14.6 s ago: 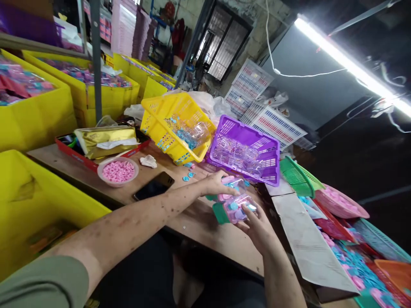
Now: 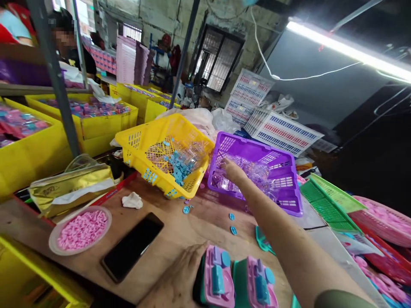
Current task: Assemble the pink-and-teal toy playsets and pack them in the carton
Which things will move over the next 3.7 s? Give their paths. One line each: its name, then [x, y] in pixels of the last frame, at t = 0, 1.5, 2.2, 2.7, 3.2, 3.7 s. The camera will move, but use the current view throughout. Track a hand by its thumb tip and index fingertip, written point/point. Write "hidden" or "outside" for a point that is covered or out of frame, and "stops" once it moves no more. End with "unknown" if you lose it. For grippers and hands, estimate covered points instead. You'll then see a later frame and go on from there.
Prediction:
pink-and-teal toy playset: hidden [210, 282] [214, 277] [214, 278] [217, 281] [219, 281]
right hand: [222, 176]/[216, 169] [210, 277]/[214, 262] [213, 279]/[213, 266] [211, 279]/[211, 267] [214, 277]/[214, 258] [210, 286]/[210, 254]

